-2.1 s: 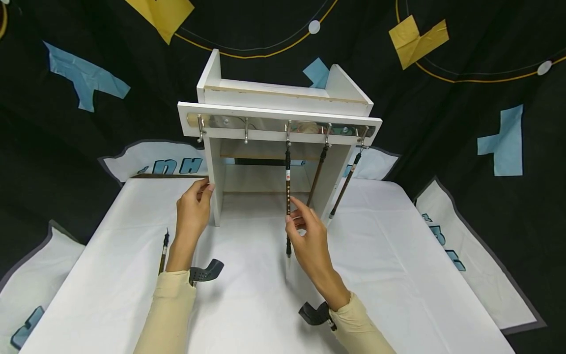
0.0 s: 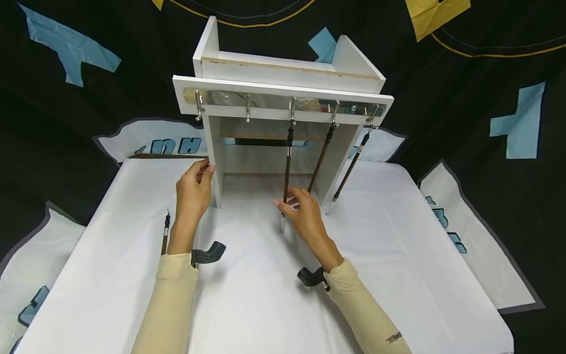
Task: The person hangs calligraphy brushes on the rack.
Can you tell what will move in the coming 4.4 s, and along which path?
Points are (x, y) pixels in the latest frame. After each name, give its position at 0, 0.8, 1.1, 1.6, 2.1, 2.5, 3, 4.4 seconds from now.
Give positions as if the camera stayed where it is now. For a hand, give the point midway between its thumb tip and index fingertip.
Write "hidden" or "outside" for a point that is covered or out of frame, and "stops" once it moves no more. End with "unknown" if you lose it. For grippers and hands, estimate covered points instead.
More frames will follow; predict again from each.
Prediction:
dark slim calligraphy brush: hidden (186, 267) (186, 267) (186, 267) (186, 267) (185, 268) (187, 268) (199, 264)
left hand: (206, 162) (182, 157) (137, 156) (126, 157) (127, 157) (127, 158) (128, 158) (135, 159)
right hand: (273, 196) (236, 239) (222, 243) (189, 249) (181, 257) (182, 261) (183, 260) (192, 253)

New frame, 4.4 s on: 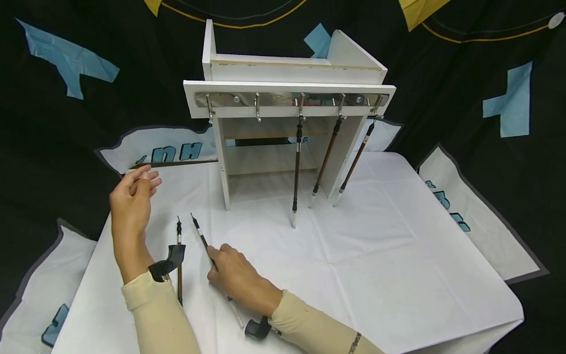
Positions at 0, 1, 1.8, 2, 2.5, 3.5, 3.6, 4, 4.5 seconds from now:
dark slim calligraphy brush: (216, 267) (261, 242) (280, 210) (280, 207) (275, 201) (272, 197) (272, 197) (272, 196) (267, 193)
left hand: (143, 168) (186, 164) (213, 166) stops
right hand: (207, 257) (252, 232) (273, 208) (274, 204) (270, 200) (267, 196) (267, 196) (266, 194) (262, 196)

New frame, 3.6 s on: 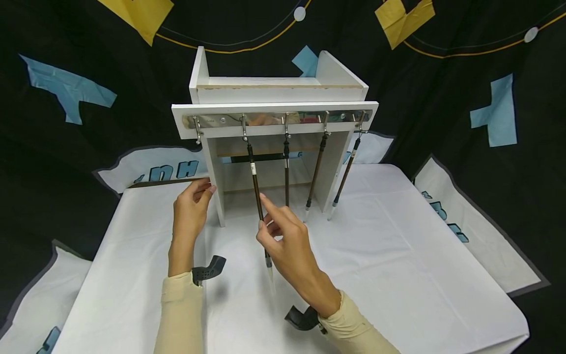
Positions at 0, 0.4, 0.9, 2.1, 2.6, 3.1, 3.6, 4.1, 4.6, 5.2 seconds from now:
dark slim calligraphy brush: (260, 211) (260, 210) (256, 207) (248, 192) stops
right hand: (255, 210) (255, 208) (251, 210) (242, 207) (241, 205) (241, 203) (244, 200) (279, 198) (368, 160) (344, 167)

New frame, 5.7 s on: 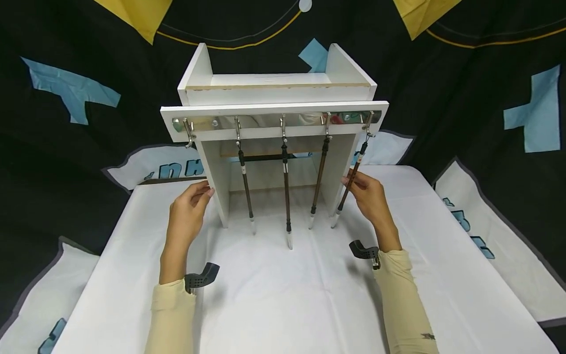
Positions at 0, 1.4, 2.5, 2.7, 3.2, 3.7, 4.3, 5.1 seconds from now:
light brown calligraphy brush with white band: hidden (168, 293) (170, 289) (165, 290) (169, 279) (176, 257) (184, 233) (188, 227)
left hand: (204, 185) (168, 275) (169, 276) (165, 273) (165, 257) (169, 242) (177, 224) (181, 220)

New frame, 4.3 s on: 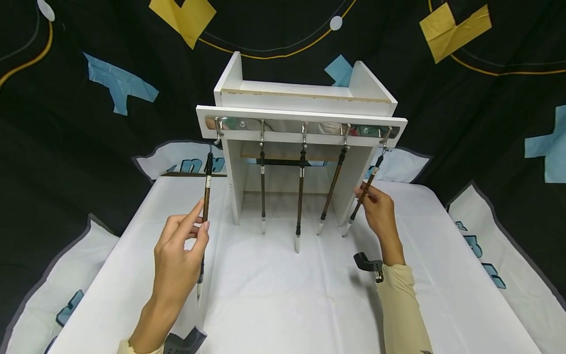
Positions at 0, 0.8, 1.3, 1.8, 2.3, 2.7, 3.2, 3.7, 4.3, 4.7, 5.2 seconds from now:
light brown calligraphy brush with white band: (204, 222) (208, 217) (207, 217) (212, 220) (215, 220) (215, 221) (216, 219) (217, 216) (220, 209) (221, 203) (222, 200)
left hand: (199, 214) (202, 210) (202, 209) (206, 210) (208, 210) (208, 208) (209, 206) (209, 202) (213, 201) stops

